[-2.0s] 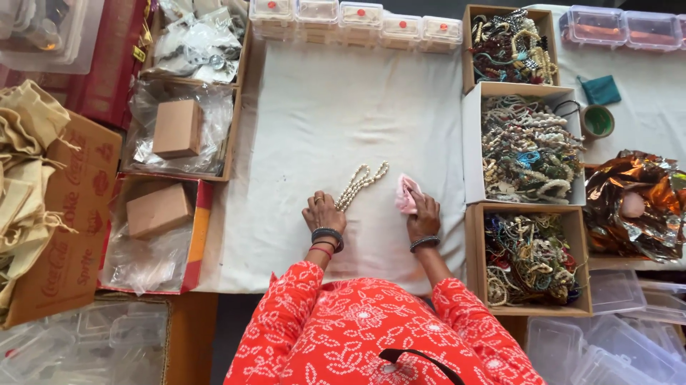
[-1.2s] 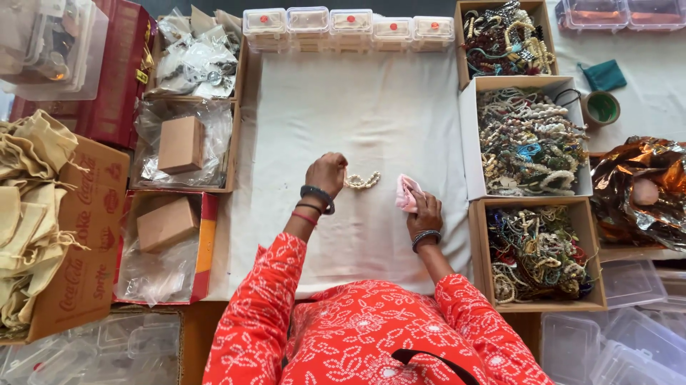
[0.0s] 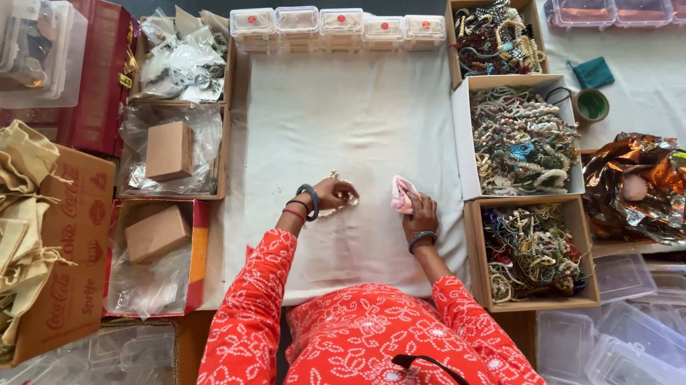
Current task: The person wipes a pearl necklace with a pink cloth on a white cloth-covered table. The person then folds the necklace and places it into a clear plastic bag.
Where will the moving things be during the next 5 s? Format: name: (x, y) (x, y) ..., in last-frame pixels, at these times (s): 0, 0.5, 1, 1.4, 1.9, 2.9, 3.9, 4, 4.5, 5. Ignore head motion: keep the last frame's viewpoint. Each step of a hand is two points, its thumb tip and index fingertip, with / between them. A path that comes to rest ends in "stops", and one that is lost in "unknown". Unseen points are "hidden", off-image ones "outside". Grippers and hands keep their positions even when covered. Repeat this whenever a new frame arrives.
white pearl necklace: (337, 199) (343, 197) (344, 194) (336, 153) (360, 143) (336, 191) (334, 195) (335, 196) (330, 200) (335, 198)
pink cloth: (402, 195) (404, 196) (403, 194) (403, 192) (402, 194) (321, 217) (413, 169) (415, 174) (424, 174) (424, 174)
left hand: (347, 204)/(356, 199) (331, 173)/(335, 169) (333, 171)/(330, 168) (339, 153)/(344, 140) (358, 142)/(371, 130) (312, 223)/(309, 219) stops
right hand: (408, 207)/(408, 190) (408, 206)/(410, 190) (407, 204)/(409, 189) (407, 205)/(410, 190) (408, 207)/(410, 191) (334, 219)/(318, 213) (417, 184)/(411, 163) (421, 193)/(421, 169) (346, 192)/(339, 173) (362, 182)/(359, 167)

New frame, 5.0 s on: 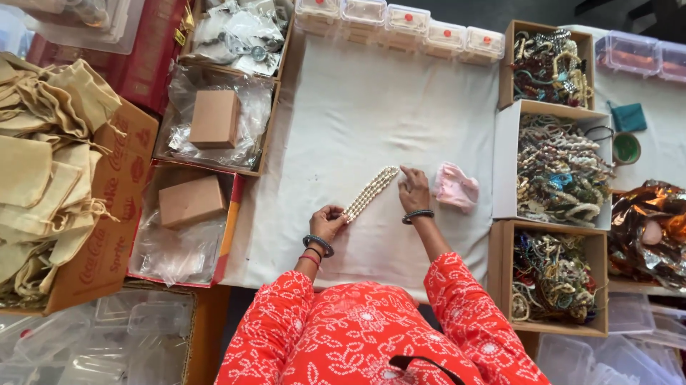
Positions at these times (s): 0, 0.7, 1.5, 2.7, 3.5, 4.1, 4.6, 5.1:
left hand: (347, 215)/(344, 210) (341, 213)/(337, 207) (338, 213)/(334, 207) (330, 212)/(333, 207) (342, 213)/(332, 207) (332, 207)/(331, 218) (337, 220)/(333, 209) (330, 224)/(331, 215)
right hand: (401, 182)/(401, 166) (397, 183)/(394, 176) (390, 187)/(393, 184) (390, 172)/(386, 162) (394, 199)/(385, 190) (391, 199)/(386, 189) (376, 202)/(360, 187) (390, 193)/(387, 182)

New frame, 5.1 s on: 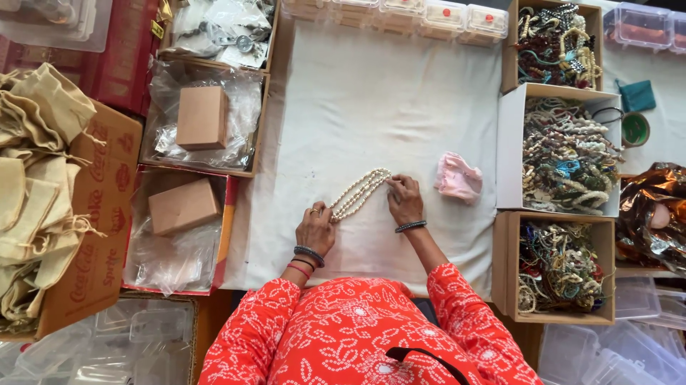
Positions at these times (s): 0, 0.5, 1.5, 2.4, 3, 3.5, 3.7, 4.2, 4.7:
left hand: (330, 224)/(330, 216) (329, 220)/(328, 215) (330, 234)/(330, 209) (334, 235)/(330, 211) (338, 220)/(332, 204) (334, 224)/(327, 201) (332, 221)/(323, 202) (305, 197)/(313, 175) (334, 196)/(335, 186)
right hand: (390, 191)/(387, 179) (376, 194)/(370, 177) (359, 207)/(358, 182) (384, 183)/(371, 176) (377, 189)/(375, 169) (386, 195)/(384, 172) (389, 185)/(385, 165) (385, 171)/(371, 165) (374, 190)/(356, 184)

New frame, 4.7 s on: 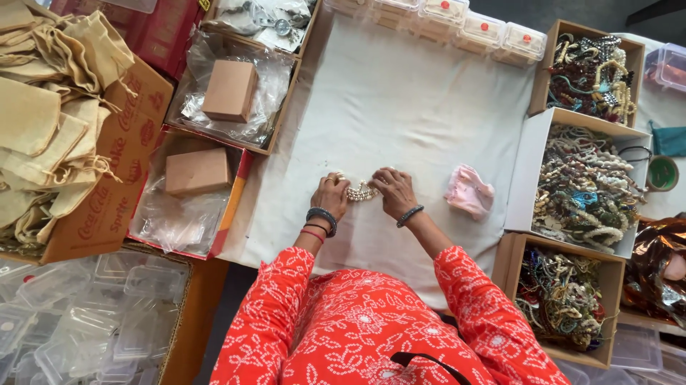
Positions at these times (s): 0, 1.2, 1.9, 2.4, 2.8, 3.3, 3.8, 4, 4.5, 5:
white pearl necklace: (360, 192) (378, 194) (376, 191) (380, 188) (378, 185) (378, 186) (375, 190) (372, 189) (378, 180) (378, 187)
left hand: (345, 192)/(349, 183) (373, 191)/(370, 167) (365, 197)/(363, 174) (374, 206)/(373, 182) (379, 211)/(378, 185) (375, 212)/(371, 185) (369, 216)/(366, 191) (370, 219)/(367, 193) (382, 196)/(378, 175) (374, 188)/(375, 166)
right hand: (386, 192)/(369, 184) (384, 184)/(389, 179) (390, 186)/(398, 181) (398, 181)/(395, 172) (399, 180)/(396, 170) (396, 180)/(395, 169) (402, 188)/(400, 176) (394, 187)/(390, 178) (384, 178)/(394, 179) (384, 182)/(389, 179)

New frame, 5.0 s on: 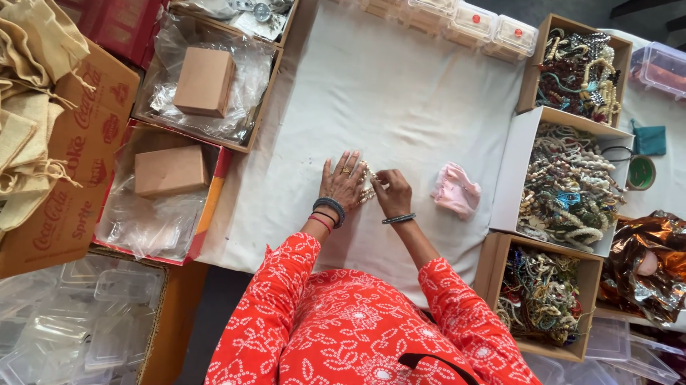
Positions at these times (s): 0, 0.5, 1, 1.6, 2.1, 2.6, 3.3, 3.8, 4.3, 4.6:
left hand: (361, 184)/(363, 162) (361, 205)/(359, 179) (365, 215)/(361, 186) (354, 215)/(349, 185) (353, 217)/(345, 187) (370, 205)/(366, 177) (362, 201)/(358, 174) (352, 213)/(338, 186) (349, 198)/(332, 169) (357, 195)/(355, 167)
right hand: (372, 179)/(377, 176) (373, 181)/(372, 177) (383, 172)/(382, 163) (365, 176)/(370, 162) (371, 180)/(364, 169) (378, 182)/(371, 176) (380, 184)/(383, 173) (367, 184)/(356, 174) (373, 187)/(369, 173) (361, 206)/(365, 176)

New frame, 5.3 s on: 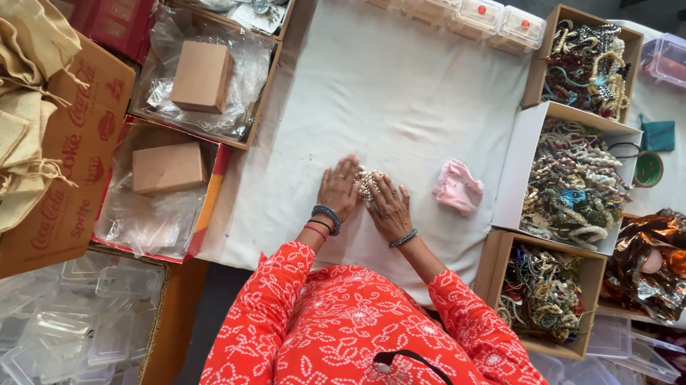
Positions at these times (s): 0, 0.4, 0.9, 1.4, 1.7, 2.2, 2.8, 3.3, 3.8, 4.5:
left hand: (358, 183)/(355, 157) (364, 192)/(351, 162) (358, 187)/(356, 160) (366, 186)/(371, 161) (365, 180)/(369, 157) (355, 194)/(352, 167) (327, 197)/(317, 173) (255, 237)/(242, 220) (154, 241)/(168, 238) (165, 201)/(158, 195)
right hand: (368, 204)/(369, 180) (366, 178)/(368, 172) (375, 171)/(369, 162) (390, 180)/(384, 168) (388, 191)/(390, 180) (386, 184)/(383, 175) (348, 195)/(357, 162) (404, 180)/(414, 167) (412, 184)/(417, 195) (417, 180)/(419, 191)

